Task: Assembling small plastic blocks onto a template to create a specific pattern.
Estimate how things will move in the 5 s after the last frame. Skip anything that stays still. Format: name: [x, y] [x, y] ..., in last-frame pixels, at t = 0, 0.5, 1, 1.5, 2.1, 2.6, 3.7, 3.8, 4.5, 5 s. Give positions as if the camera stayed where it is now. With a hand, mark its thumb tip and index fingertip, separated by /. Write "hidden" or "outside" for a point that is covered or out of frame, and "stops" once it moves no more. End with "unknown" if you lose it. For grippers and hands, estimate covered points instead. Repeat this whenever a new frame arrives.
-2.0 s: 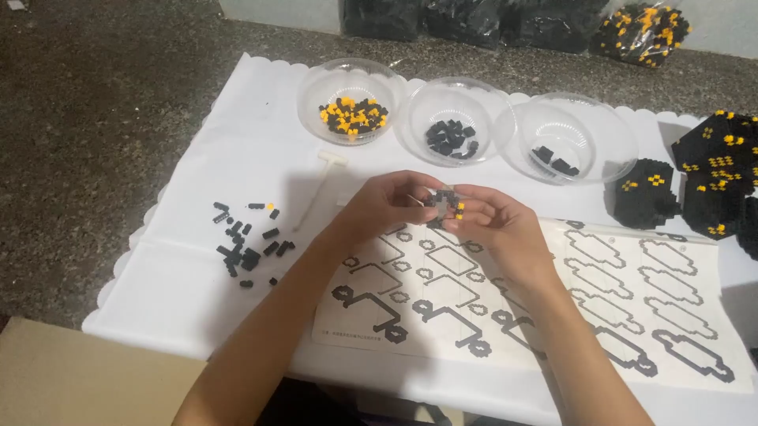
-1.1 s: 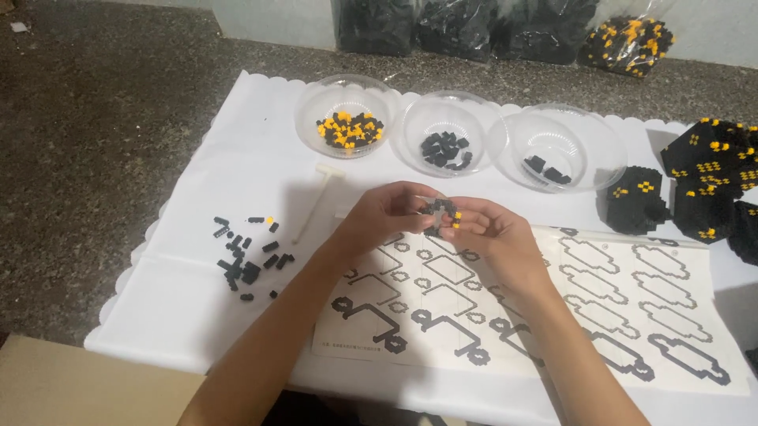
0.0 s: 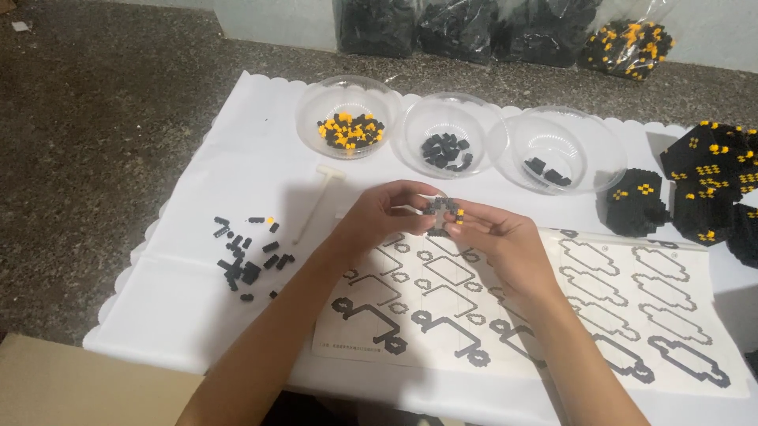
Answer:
black and yellow block ring: [444, 217] [444, 216] [456, 203] [447, 210] stops
left hand: [434, 224]/[435, 196] [433, 224]/[435, 195] [411, 191]/[414, 171] [425, 217]/[428, 190] [426, 219]/[430, 191] [424, 215]/[429, 190] [422, 214]/[427, 185] stops
right hand: [448, 231]/[451, 204] [447, 229]/[451, 203] [462, 213]/[466, 192] [457, 215]/[457, 200] [453, 220]/[454, 200] [462, 212]/[455, 197] [466, 207]/[450, 200] stops

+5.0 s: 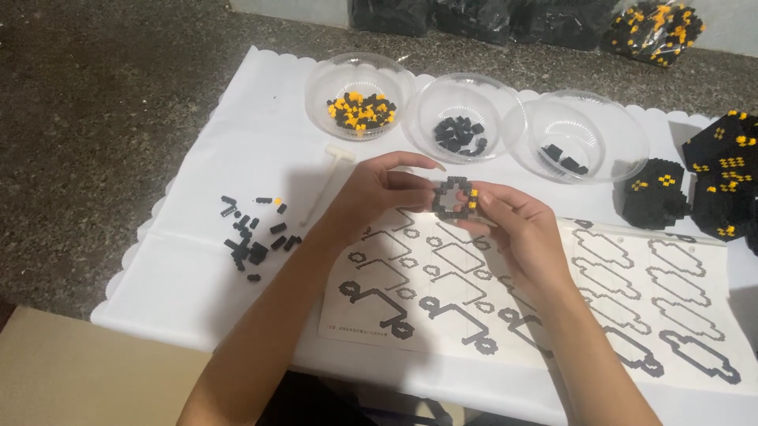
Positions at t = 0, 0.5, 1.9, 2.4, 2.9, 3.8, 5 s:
black and yellow block ring: [455, 198] [454, 199] [454, 199] [454, 200] [454, 200] [435, 242] [437, 246]
small white plastic hammer: [324, 182] [324, 182] [324, 182] [324, 182] [324, 182] [329, 173] [412, 230]
left hand: [431, 200]/[436, 166] [432, 202]/[437, 167] [430, 201]/[435, 167] [429, 201]/[436, 166] [430, 202]/[436, 166] [327, 181]/[312, 163] [393, 252]/[408, 224]
right hand: [481, 193]/[462, 186] [482, 195]/[463, 187] [481, 194]/[462, 186] [481, 195]/[462, 188] [480, 195]/[461, 188] [443, 249]/[446, 221] [445, 264]/[443, 209]

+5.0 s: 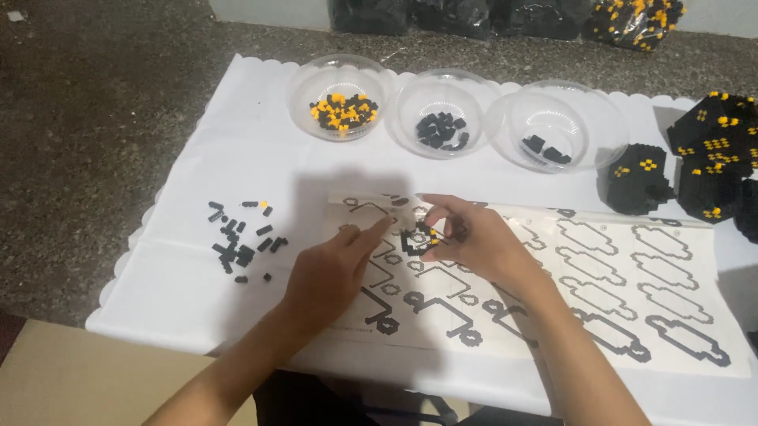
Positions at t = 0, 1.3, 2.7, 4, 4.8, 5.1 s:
black and yellow block ring: [418, 240] [424, 229] [414, 194] [410, 192] [410, 198] [406, 206]
small white plastic hammer: [388, 225] [354, 154] [297, 180] stops
left hand: [374, 248]/[388, 220] [355, 154]/[355, 152] [397, 198]/[404, 181] [394, 195]/[403, 179] [392, 204]/[402, 185] [323, 170]/[333, 162]
right hand: [426, 258]/[423, 204] [430, 250]/[422, 208] [432, 220]/[435, 186] [434, 209]/[435, 186] [430, 212]/[432, 187] [425, 222]/[425, 199]

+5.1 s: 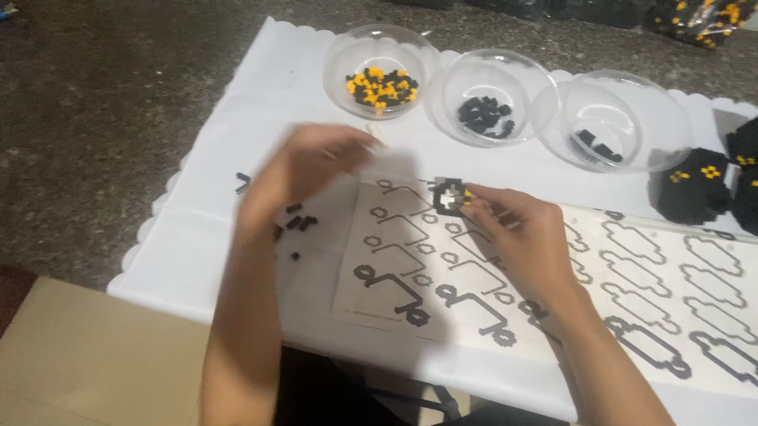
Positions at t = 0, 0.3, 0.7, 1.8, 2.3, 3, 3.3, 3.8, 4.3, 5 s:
black and yellow block ring: [450, 196] [445, 200] [442, 206] [443, 214] stops
small black block: [279, 178] [279, 178] [279, 178] [455, 199] [470, 191] [489, 178] [502, 173] [505, 174] [502, 177] [489, 180]
tiny black block: [252, 192] [252, 192] [252, 192] [252, 192] hidden hidden hidden hidden hidden [482, 182]
left hand: [362, 150]/[374, 142] [273, 165]/[276, 155] [273, 183]/[282, 165] [447, 203]/[452, 183] [366, 161]/[371, 144] [291, 154]/[297, 143] [468, 141]/[472, 131] [441, 140]/[444, 131] [450, 153]/[458, 141] [476, 184]/[485, 170]
right hand: [467, 214]/[467, 190] [465, 218]/[463, 195] [463, 218]/[463, 197] [450, 216]/[453, 203] [470, 208]/[469, 185] [488, 195]/[490, 174] [498, 187]/[500, 170] [506, 186]/[503, 174] [505, 189]/[498, 175] [497, 196]/[495, 176]

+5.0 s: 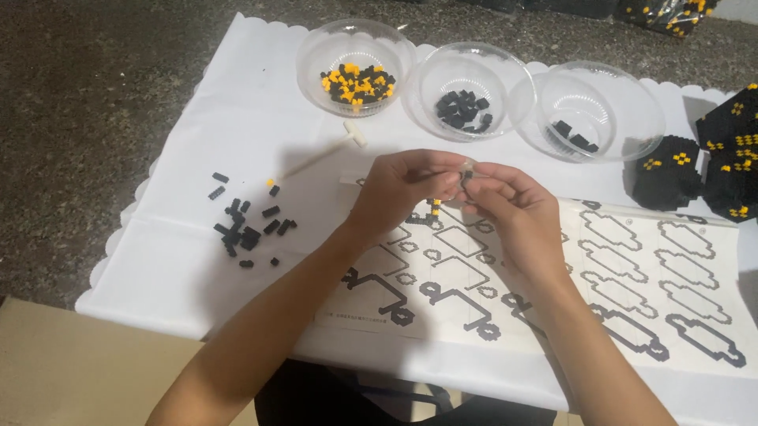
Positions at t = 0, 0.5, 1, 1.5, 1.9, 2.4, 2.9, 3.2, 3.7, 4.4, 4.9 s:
black and yellow block ring: [424, 213] [424, 213] [424, 213] [424, 213] [424, 213] [419, 194] [406, 162] stops
small white plastic hammer: [320, 156] [320, 156] [320, 156] [320, 156] [320, 156] [320, 156] [320, 156] [334, 138] [332, 136] [406, 188] [415, 206]
small black block: [467, 175] [465, 177] [464, 181] [463, 184] [460, 185] [477, 171] [436, 210] [430, 221] [434, 224] stops
tiny black block: [461, 176] [463, 178] [463, 181] [462, 184] [460, 185] [476, 174] [436, 213] [430, 223] [432, 225] stops
left hand: [454, 179]/[463, 165] [453, 179]/[458, 168] [455, 182]/[457, 171] [456, 189]/[461, 175] [454, 188]/[462, 170] [413, 184]/[421, 165] [401, 147]/[406, 136] [348, 130]/[340, 118] [315, 139]/[324, 138] [398, 182]/[401, 185] [414, 200]/[411, 201]
right hand: [475, 190]/[473, 170] [472, 193]/[471, 171] [469, 197]/[471, 171] [466, 199]/[469, 170] [465, 199]/[465, 167] [484, 185]/[475, 166] [450, 222]/[435, 204] [440, 230]/[427, 214] [438, 238]/[426, 211] [438, 239]/[443, 191] [437, 237]/[448, 181]

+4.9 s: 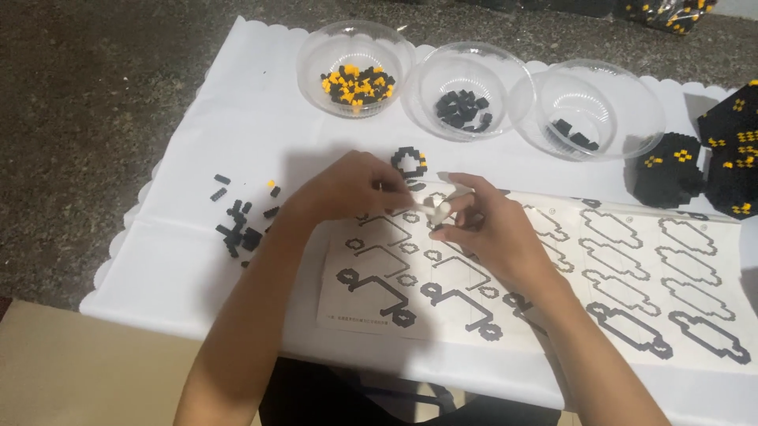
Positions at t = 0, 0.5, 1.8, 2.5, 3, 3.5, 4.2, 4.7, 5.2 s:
small white plastic hammer: [413, 205] [420, 169] [415, 169] [420, 189] [433, 196] [429, 210] [426, 216] [429, 207] [422, 183]
left hand: [413, 200]/[410, 201] [408, 167]/[414, 170] [402, 167]/[410, 168] [415, 187]/[415, 188] [427, 194]/[427, 198] [423, 204]/[419, 205] [424, 207]/[419, 210] [426, 200]/[421, 202] [414, 172]/[412, 179]
right hand: [436, 236]/[447, 180] [438, 231]/[443, 186] [444, 230]/[434, 205] [447, 239]/[439, 204] [443, 243]/[441, 198] [442, 243]/[443, 191] stops

